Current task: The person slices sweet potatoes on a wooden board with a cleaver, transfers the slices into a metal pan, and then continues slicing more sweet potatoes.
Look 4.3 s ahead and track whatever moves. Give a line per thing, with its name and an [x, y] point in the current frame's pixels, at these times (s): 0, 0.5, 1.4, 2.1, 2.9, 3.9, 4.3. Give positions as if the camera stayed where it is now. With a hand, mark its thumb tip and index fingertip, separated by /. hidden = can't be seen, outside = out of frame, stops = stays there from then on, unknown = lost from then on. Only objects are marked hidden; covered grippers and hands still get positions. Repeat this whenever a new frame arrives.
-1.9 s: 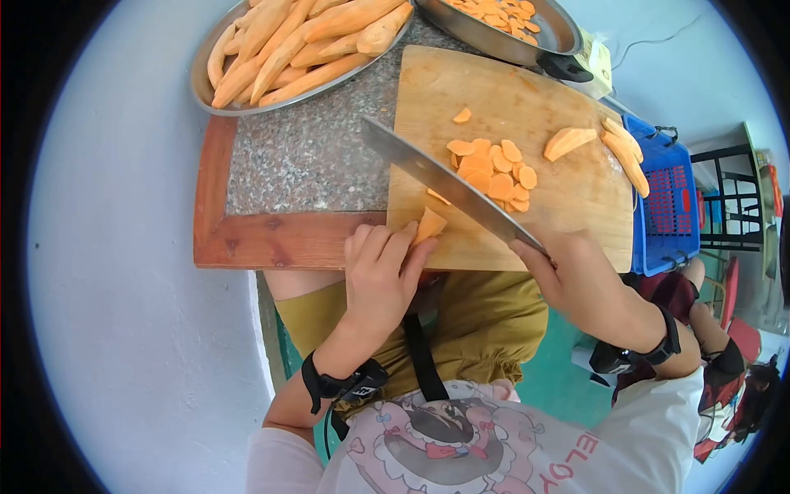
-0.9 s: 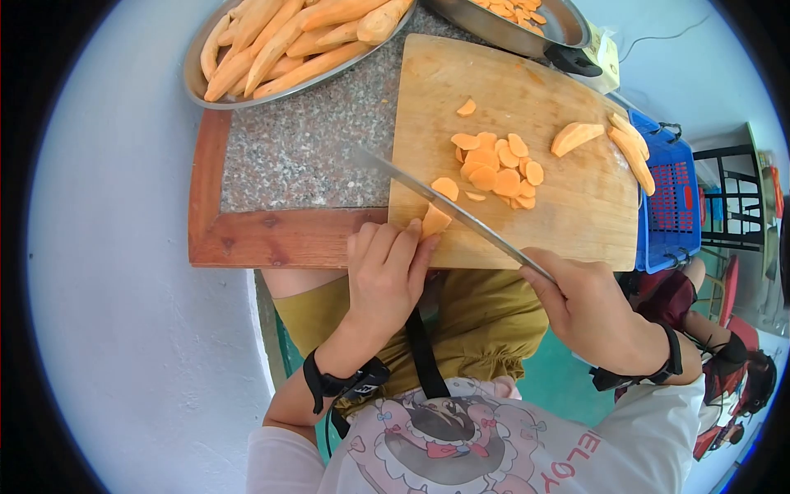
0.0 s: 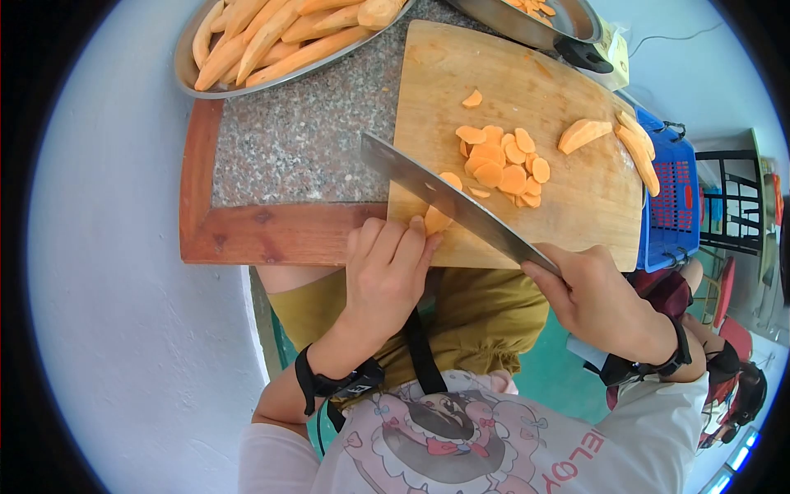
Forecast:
steel cleaver: [454, 204] [448, 203] [462, 214] [459, 221] [446, 208] [452, 220] [441, 214]
left hand: [431, 240]/[424, 222] [431, 240]/[423, 228] [427, 242]/[416, 240] stops
right hand: [532, 276]/[530, 266] [521, 270]/[530, 275] [534, 276]/[539, 278] [531, 286]/[541, 288] [511, 271]/[527, 277] [525, 284]/[536, 290] [515, 276]/[529, 285]

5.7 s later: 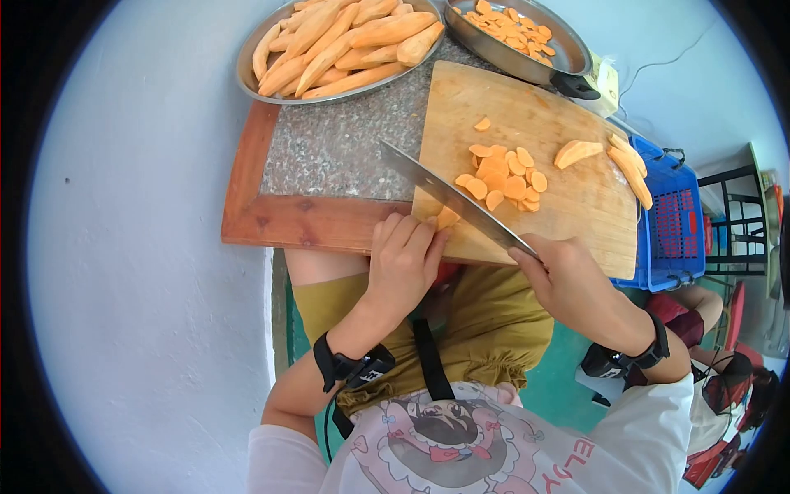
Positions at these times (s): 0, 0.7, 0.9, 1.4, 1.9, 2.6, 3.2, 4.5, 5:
steel cleaver: [457, 201] [447, 194] [444, 194] [459, 182] [458, 203] [437, 190] [447, 204] [446, 200] [447, 207]
right hand: [517, 256]/[526, 262] [503, 246]/[519, 256] [501, 247]/[515, 256] [514, 229]/[525, 242] [521, 256]/[535, 268] [494, 239]/[506, 249] [508, 259]/[524, 268] [502, 252]/[517, 262] [509, 268]/[520, 269]

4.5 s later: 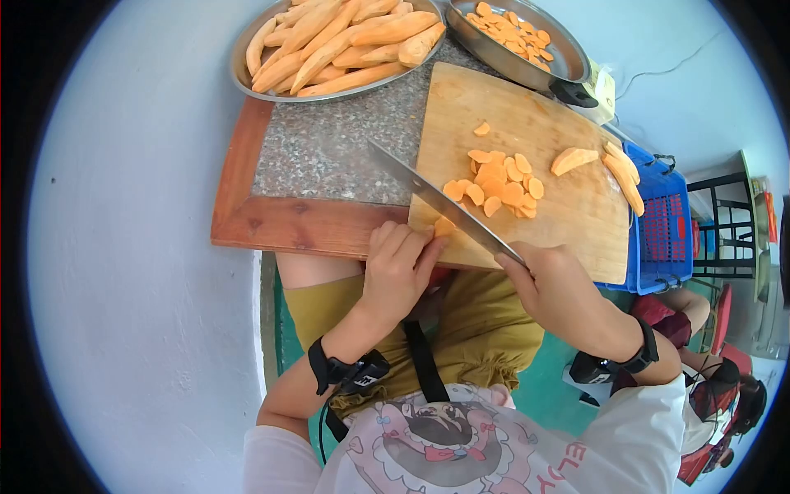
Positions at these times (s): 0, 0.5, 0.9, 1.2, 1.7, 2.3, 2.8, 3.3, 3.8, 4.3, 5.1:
steel cleaver: [447, 206] [448, 213] [438, 207] [449, 198] [448, 217] [442, 216] [454, 203] [449, 222] [436, 215] [446, 218] [442, 220]
right hand: [502, 261]/[516, 270] [509, 276]/[519, 277] [494, 261]/[507, 265] [503, 256]/[517, 265] [508, 276]/[518, 275] [489, 262]/[502, 265] [508, 257]/[522, 271] [509, 278]/[519, 282] [492, 268]/[501, 272] [506, 273]/[521, 282] [496, 272]/[511, 278]

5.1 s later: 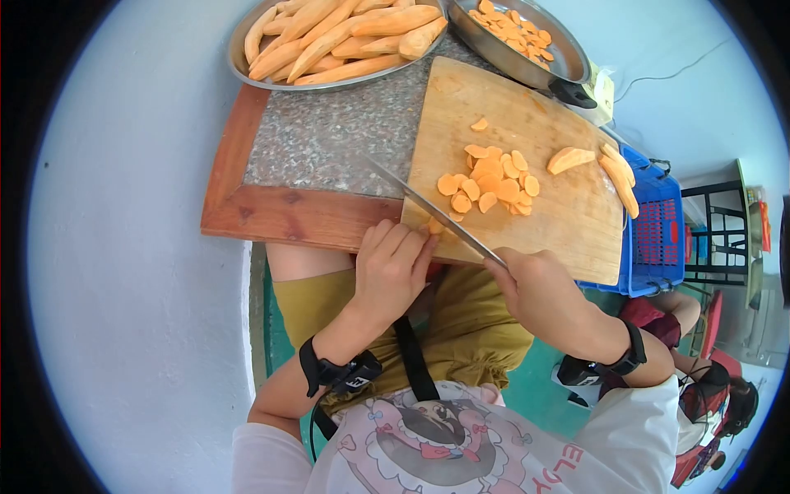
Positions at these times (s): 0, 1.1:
right hand: [491, 268]/[506, 275] [504, 283]/[515, 285]

